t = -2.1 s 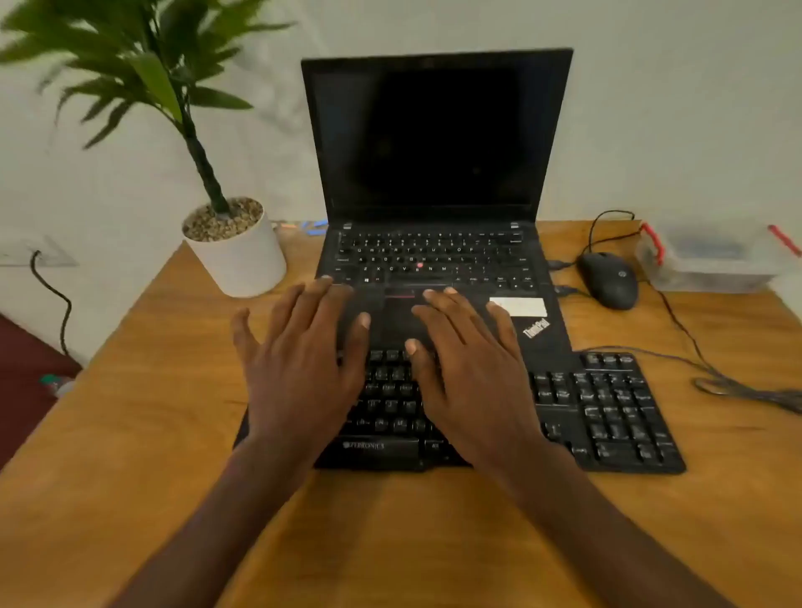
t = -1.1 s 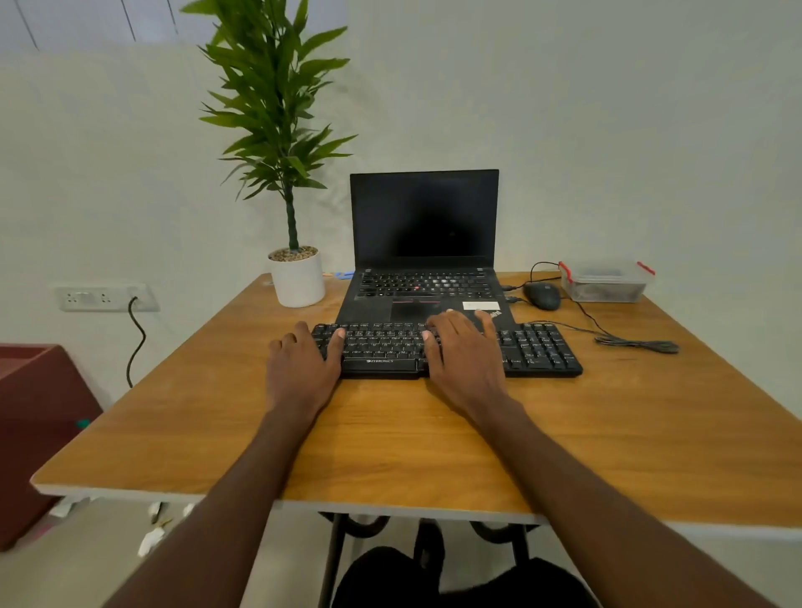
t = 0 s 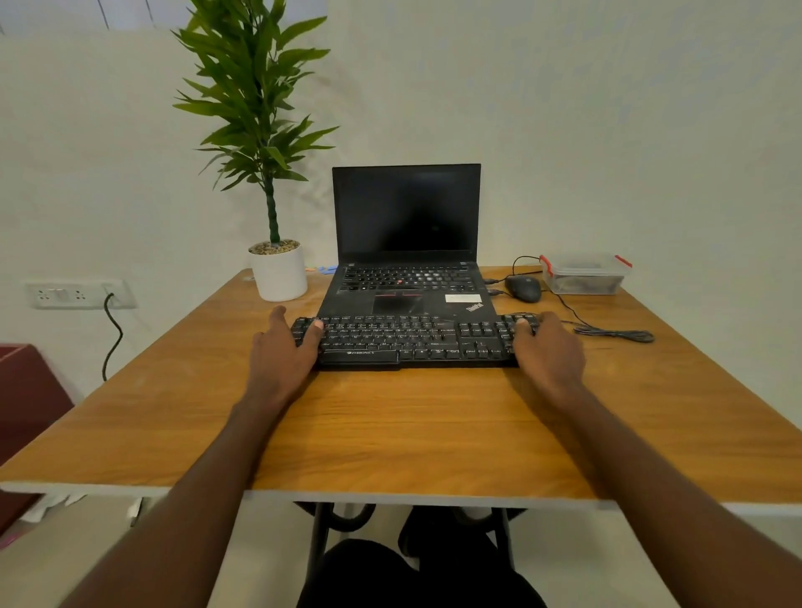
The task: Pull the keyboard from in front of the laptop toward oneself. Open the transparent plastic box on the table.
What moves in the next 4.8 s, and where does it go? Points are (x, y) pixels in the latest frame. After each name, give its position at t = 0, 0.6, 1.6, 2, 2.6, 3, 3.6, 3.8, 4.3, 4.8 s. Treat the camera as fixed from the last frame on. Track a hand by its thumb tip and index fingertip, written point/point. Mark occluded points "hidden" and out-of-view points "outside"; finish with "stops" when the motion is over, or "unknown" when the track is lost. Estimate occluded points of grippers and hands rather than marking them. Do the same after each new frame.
black external keyboard: (420, 340) (389, 393) (387, 399) stops
transparent plastic box with red clips: (584, 280) (584, 280) (584, 280) (584, 280) (592, 283) (649, 350) (638, 365) (636, 365) (639, 368) (645, 369)
transparent plastic lid: (585, 263) (585, 263) (585, 263) (585, 263) (596, 266) (643, 325) (635, 340) (633, 342) (634, 345) (641, 346)
left hand: (317, 319)/(279, 307) (266, 367)/(213, 353) (434, 304)/(425, 306) (571, 269)/(571, 271) (595, 259)/(584, 266) (641, 341)/(605, 310) (600, 347)/(581, 336) (590, 340)/(582, 347) (572, 334)/(575, 354) (579, 337)/(576, 340)
right hand: (521, 320)/(534, 324) (532, 364)/(541, 359) (610, 343)/(606, 332) (645, 281)/(656, 281) (630, 266)/(629, 260) (723, 328)/(714, 320) (722, 353)/(723, 342) (717, 353)/(719, 343) (725, 338)/(707, 362) (745, 352)/(717, 360)

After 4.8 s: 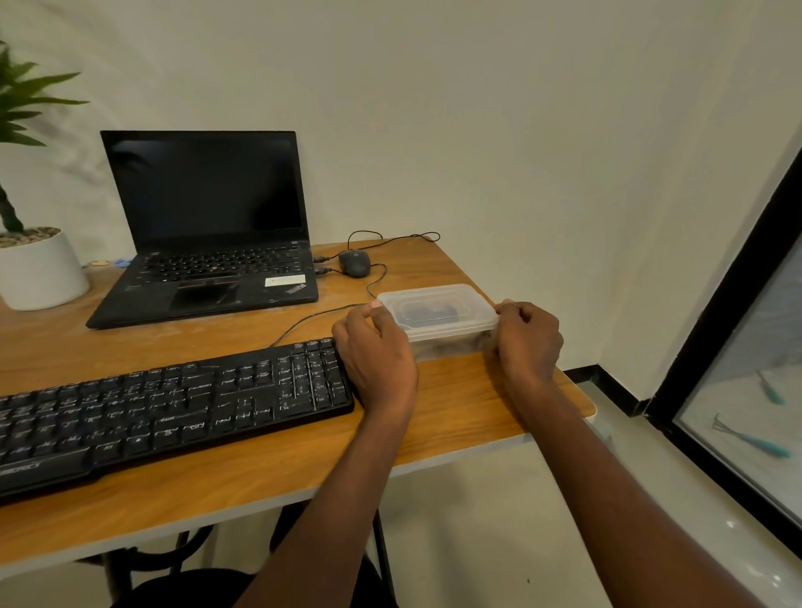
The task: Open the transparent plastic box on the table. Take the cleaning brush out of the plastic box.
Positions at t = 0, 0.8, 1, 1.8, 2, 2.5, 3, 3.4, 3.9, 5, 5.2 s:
transparent plastic lid: (437, 308) (462, 292) (484, 346) (474, 384) stops
black cleaning brush: hidden hidden (425, 320) (425, 320) (425, 320) (417, 306) (424, 294) (388, 289) (251, 303) (243, 323) (237, 315)
left hand: (373, 307)/(376, 310) (410, 312)/(397, 294) (421, 366)/(415, 350) (400, 348)/(392, 322) (403, 343)/(393, 320) (396, 341)/(385, 317) (395, 340)/(388, 318) (328, 330)/(322, 301) (206, 336)/(194, 306) (218, 341)/(171, 287) (197, 336)/(165, 291)
right hand: (512, 302)/(496, 312) (538, 304)/(521, 306) (568, 325)/(534, 359) (510, 333)/(498, 325) (441, 313)/(435, 302) (421, 316)/(421, 292) (432, 289)/(430, 276) (385, 303)/(383, 275) (248, 332)/(252, 266) (238, 321)/(259, 307) (232, 326)/(258, 288)

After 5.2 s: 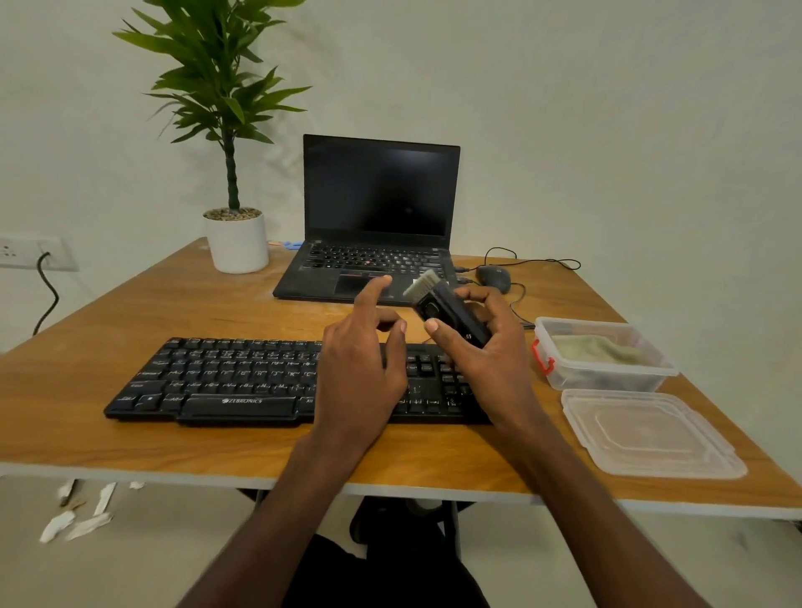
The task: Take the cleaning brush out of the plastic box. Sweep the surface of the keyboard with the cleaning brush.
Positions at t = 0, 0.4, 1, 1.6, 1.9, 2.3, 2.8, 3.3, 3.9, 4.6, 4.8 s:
black external keyboard: (313, 380) (313, 380) (341, 380) (342, 373) (341, 374) (348, 377) stops
black cleaning brush: (447, 312) (420, 330) (208, 296) (188, 289) (178, 290) (178, 293) (174, 301) (184, 298) (181, 299) (196, 298) (196, 291)
left hand: (396, 323)/(380, 279) (188, 343)/(177, 313) (179, 435)/(183, 310) (183, 424)/(165, 300) (182, 424)/(165, 302) (182, 423)/(162, 299) (184, 421)/(166, 299) (184, 421)/(160, 300) (184, 418)/(158, 302) (186, 418)/(168, 303) (186, 417)/(168, 304)
right hand: (431, 321)/(455, 290) (406, 348)/(423, 308) (202, 290)/(208, 267) (178, 310)/(161, 255) (182, 313)/(145, 267) (181, 317)/(148, 271) (183, 313)/(151, 270) (193, 302)/(161, 255) (182, 304)/(153, 258) (196, 304)/(187, 252) (195, 295)/(196, 250)

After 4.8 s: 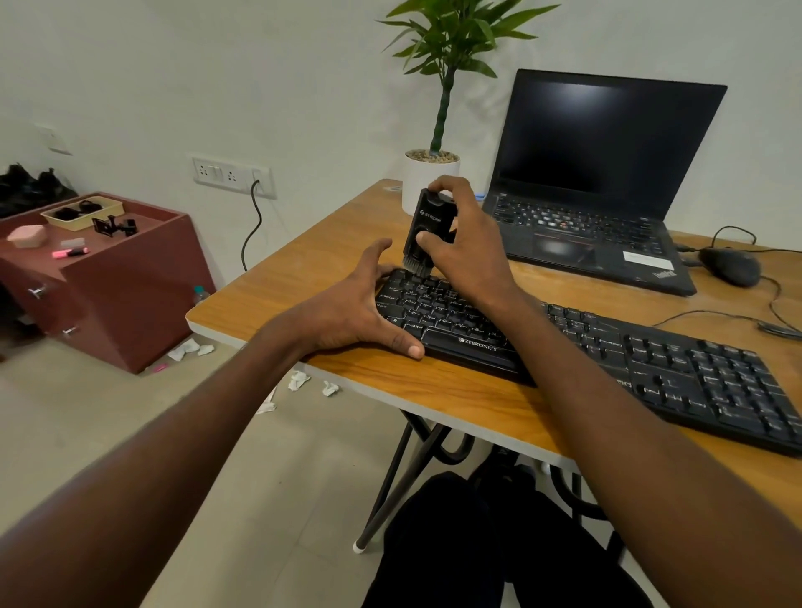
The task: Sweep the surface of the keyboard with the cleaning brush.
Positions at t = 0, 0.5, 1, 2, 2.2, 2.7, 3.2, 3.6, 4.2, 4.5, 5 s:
black cleaning brush: (429, 232) (428, 239) (439, 236) (465, 236) (434, 241) (434, 239) (413, 235) (437, 233) (422, 232) (413, 236) (437, 244)
right hand: (425, 236)/(435, 189) (427, 243)/(419, 194) (433, 244)/(433, 194) (451, 238)/(459, 191) (435, 248)/(431, 199) (428, 245)/(423, 200) (414, 242)/(412, 196) (433, 234)/(438, 188) (418, 237)/(421, 190) (411, 237)/(416, 192) (435, 237)/(430, 199)

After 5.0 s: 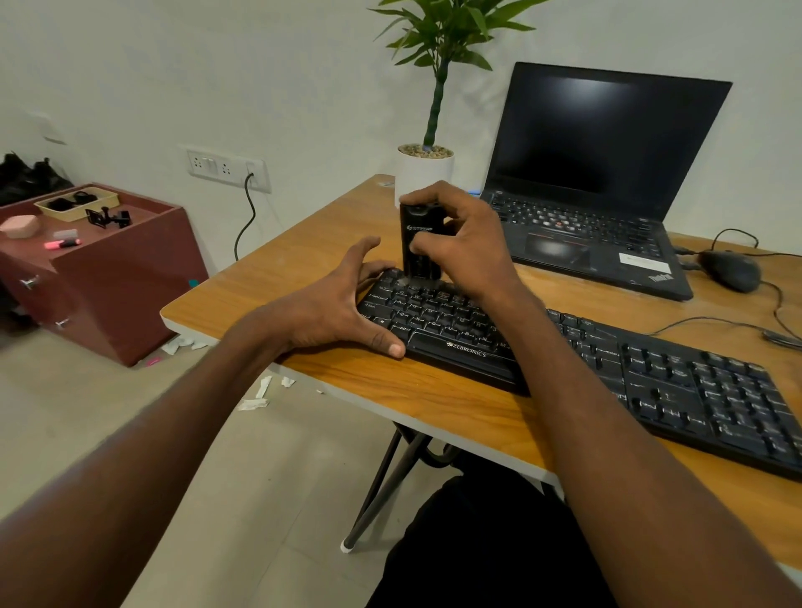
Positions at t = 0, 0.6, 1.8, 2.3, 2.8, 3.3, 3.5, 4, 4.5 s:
black cleaning brush: (421, 242) (445, 240) (495, 257) (480, 260) (506, 244) (513, 260) (537, 260) (519, 250) (580, 276)
left hand: (398, 354)/(386, 239) (416, 303)/(393, 234) (415, 268)/(407, 250) (416, 269)/(407, 250) (415, 270)/(407, 251) (413, 272)/(406, 251) (413, 271)/(407, 251) (474, 281)/(462, 249) (497, 293)/(480, 281)
right hand: (419, 235)/(415, 195) (432, 236)/(427, 194) (476, 247)/(471, 214) (463, 259)/(456, 229) (487, 243)/(486, 212) (495, 249)/(488, 229) (513, 232)/(511, 223) (498, 235)/(511, 206) (553, 267)/(554, 226)

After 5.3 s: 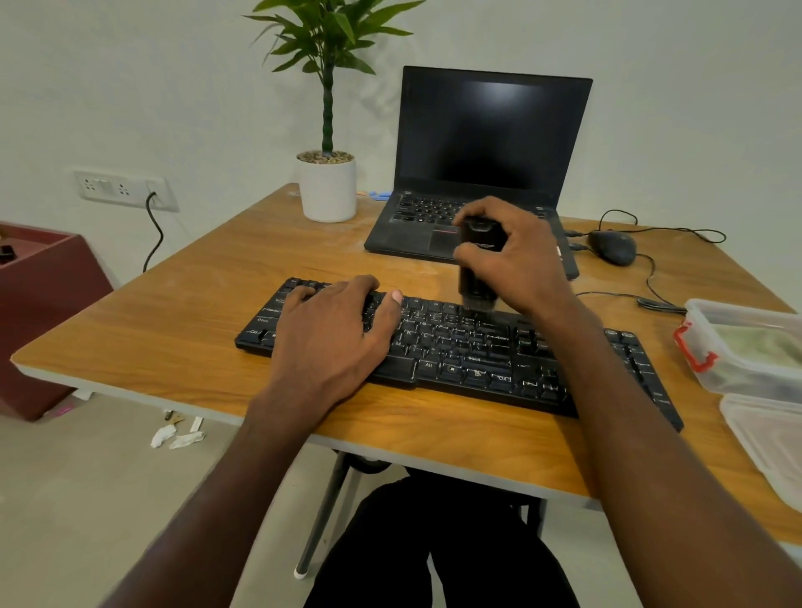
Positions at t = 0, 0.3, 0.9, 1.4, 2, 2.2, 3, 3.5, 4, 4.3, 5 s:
black external keyboard: (441, 346) (440, 345) (439, 345) (440, 344) (443, 347) (446, 347) (434, 342) (414, 345) (413, 346) (410, 345) (418, 345)
black cleaning brush: (480, 263) (498, 271) (486, 274) (513, 264) (513, 275) (544, 284) (613, 287) (623, 279) (597, 269) (585, 286) (565, 288)
left hand: (395, 287)/(381, 284) (391, 285)/(382, 289) (389, 285)/(380, 286) (386, 286)/(379, 290) (388, 287)/(382, 295) (416, 289)/(397, 275) (506, 316)/(474, 297) (484, 313)/(455, 296) (484, 314)/(454, 299) (483, 313)/(453, 299) (480, 297)/(449, 268)
right hand: (454, 248)/(457, 219) (466, 260)/(462, 238) (472, 268)/(465, 248) (488, 261)/(482, 245) (485, 260)/(486, 239) (514, 262)/(524, 230) (588, 294)/(616, 239) (592, 294)/(617, 242) (574, 284)/(588, 234) (574, 300)/(592, 245) (539, 289)/(574, 241)

